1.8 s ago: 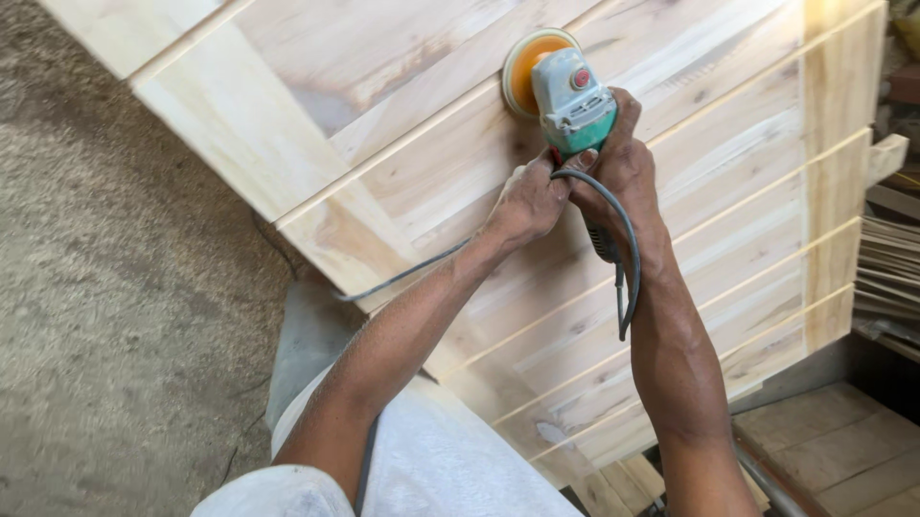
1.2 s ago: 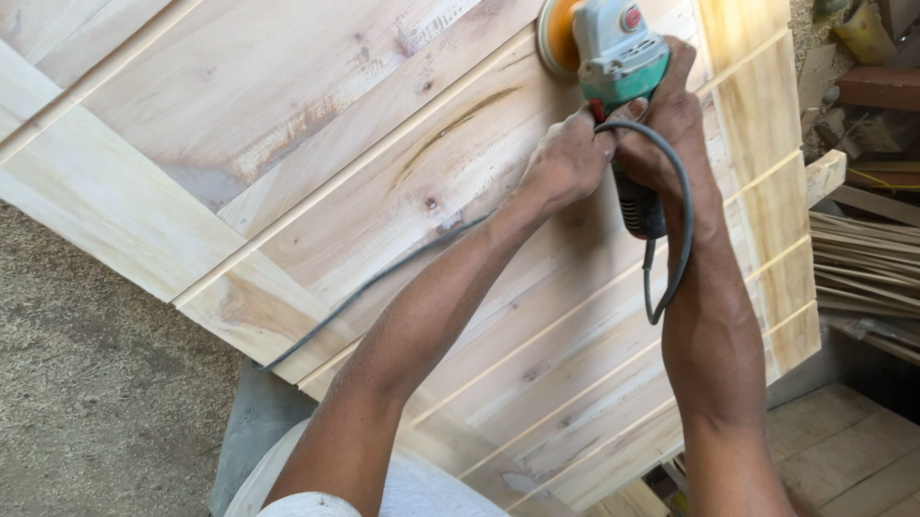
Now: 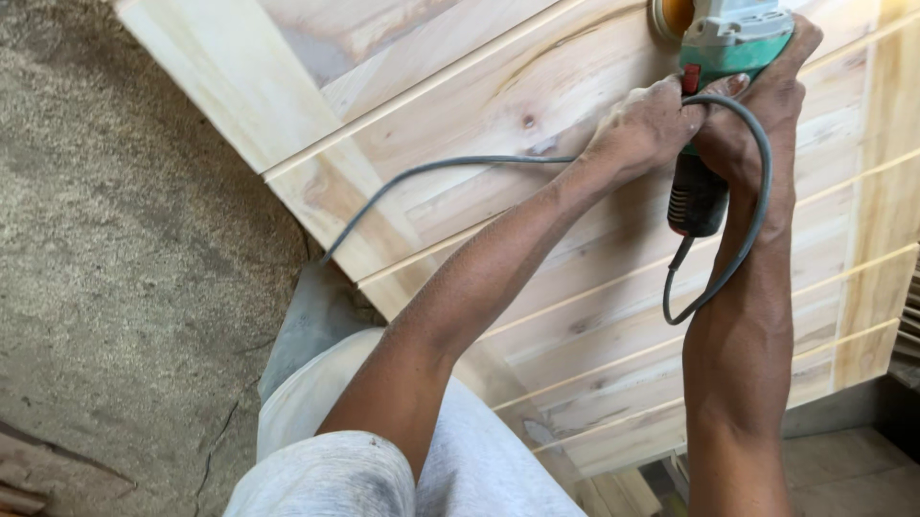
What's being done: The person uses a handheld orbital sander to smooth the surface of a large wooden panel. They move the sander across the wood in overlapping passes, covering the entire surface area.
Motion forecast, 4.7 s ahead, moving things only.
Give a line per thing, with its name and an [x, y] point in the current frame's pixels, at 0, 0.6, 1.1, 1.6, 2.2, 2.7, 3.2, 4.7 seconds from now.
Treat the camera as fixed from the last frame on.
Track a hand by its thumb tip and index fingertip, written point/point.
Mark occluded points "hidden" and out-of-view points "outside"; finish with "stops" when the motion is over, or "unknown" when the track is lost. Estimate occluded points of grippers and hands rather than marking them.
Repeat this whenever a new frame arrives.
green and grey corded sander with orange disc: [730, 57] [451, 177] [400, 237] [498, 195] [629, 130] [775, 59] outside [456, 250]
left hand: [726, 90]/[687, 100] [450, 208]/[456, 202] [403, 266]/[420, 255] [504, 221]/[503, 218] [629, 161]/[602, 179] [759, 105]/[729, 104] [892, 42]/[842, 70] [456, 275]/[460, 263]
right hand: [701, 87]/[774, 37] [453, 193]/[475, 142] [403, 260]/[430, 197] [475, 221]/[527, 152] [604, 145]/[667, 83] [743, 79]/[826, 27] [880, 31]/outside [431, 272]/[480, 218]

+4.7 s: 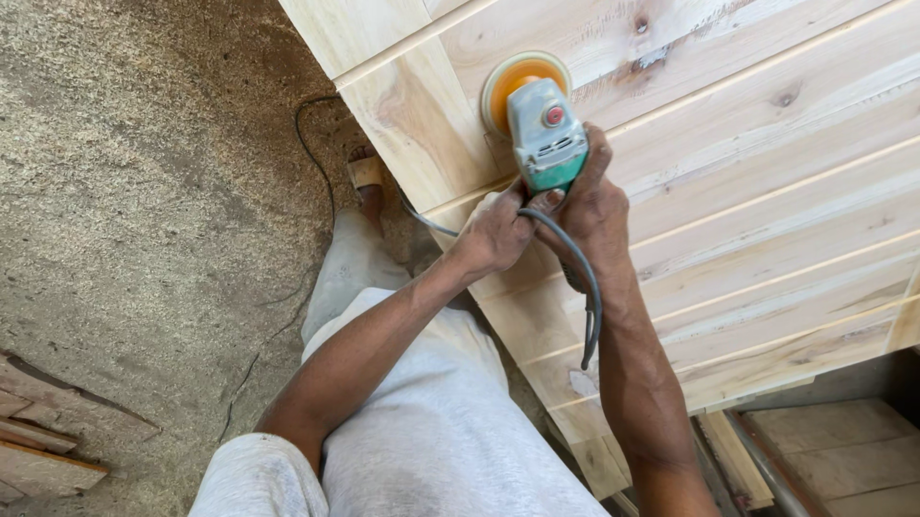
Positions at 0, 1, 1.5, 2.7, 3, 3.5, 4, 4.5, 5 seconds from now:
green and grey corded sander with orange disc: [553, 167] [594, 168] [635, 147] [775, 84] [833, 56] outside outside outside outside
left hand: [555, 194]/[546, 187] [600, 196]/[579, 197] [639, 176]/[609, 179] [786, 109]/[725, 130] [842, 83]/[773, 106] outside/[849, 84] outside/[909, 55] outside outside
right hand: [525, 192]/[592, 125] [562, 190]/[635, 127] [597, 170]/[678, 103] [727, 103]/[842, 29] [776, 79]/[897, 6] [874, 37]/outside outside outside outside

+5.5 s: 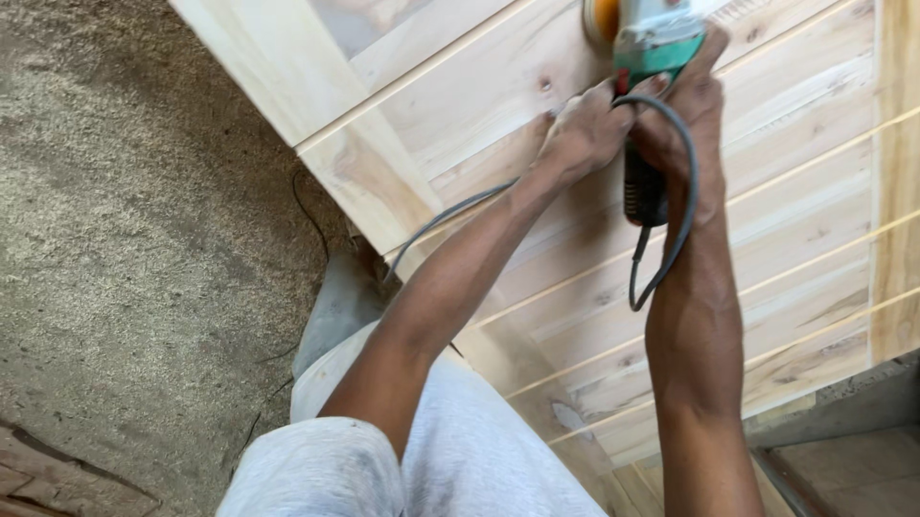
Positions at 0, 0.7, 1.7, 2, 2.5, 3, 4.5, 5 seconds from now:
green and grey corded sander with orange disc: [655, 63] [478, 186] [727, 42] [509, 130] [394, 281] [493, 303] [657, 373] [528, 330]
left hand: [654, 85]/[629, 101] [441, 227]/[433, 198] [552, 331]/[561, 317] [476, 372]/[480, 345] [403, 326]/[404, 323] [481, 346]/[467, 307] [458, 261]/[443, 218] [511, 354]/[512, 333]
right hand: [636, 80]/[686, 41] [469, 213]/[512, 144] [716, 53]/outside [492, 155]/[537, 100] [389, 299]/[416, 254] [476, 315]/[519, 277] [651, 379]/[651, 347] [505, 342]/[553, 295]

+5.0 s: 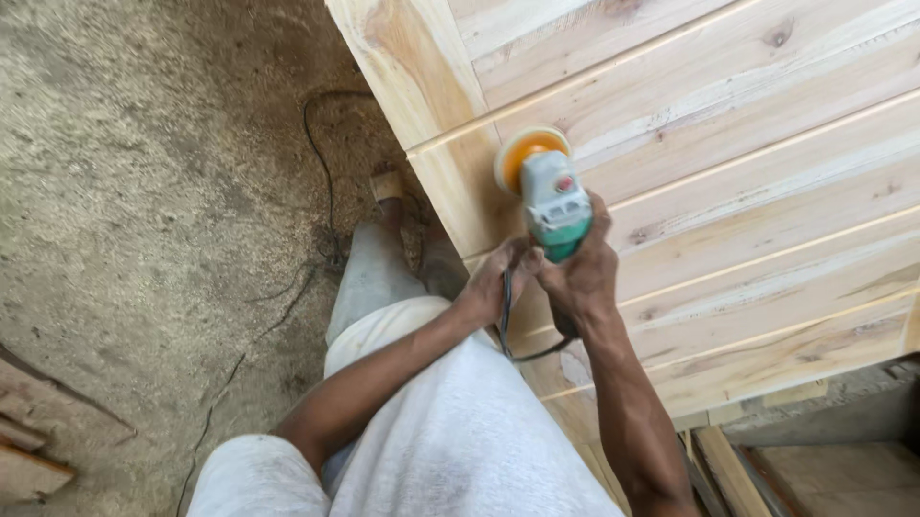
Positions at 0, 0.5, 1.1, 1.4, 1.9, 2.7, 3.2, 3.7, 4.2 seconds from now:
green and grey corded sander with orange disc: [561, 234] [544, 197] [561, 193] [647, 157] [789, 94] outside outside [910, 79] [696, 159]
left hand: [539, 257]/[540, 240] [555, 216]/[543, 202] [586, 205]/[580, 200] [657, 176]/[646, 174] [815, 106]/[773, 124] outside/[918, 59] outside outside/[854, 108] [703, 178]/[666, 178]
right hand: [532, 247]/[596, 195] [524, 214]/[578, 157] [569, 205]/[610, 142] [640, 175]/[692, 113] [762, 112]/[845, 43] outside outside [874, 86]/outside [678, 168]/[736, 140]

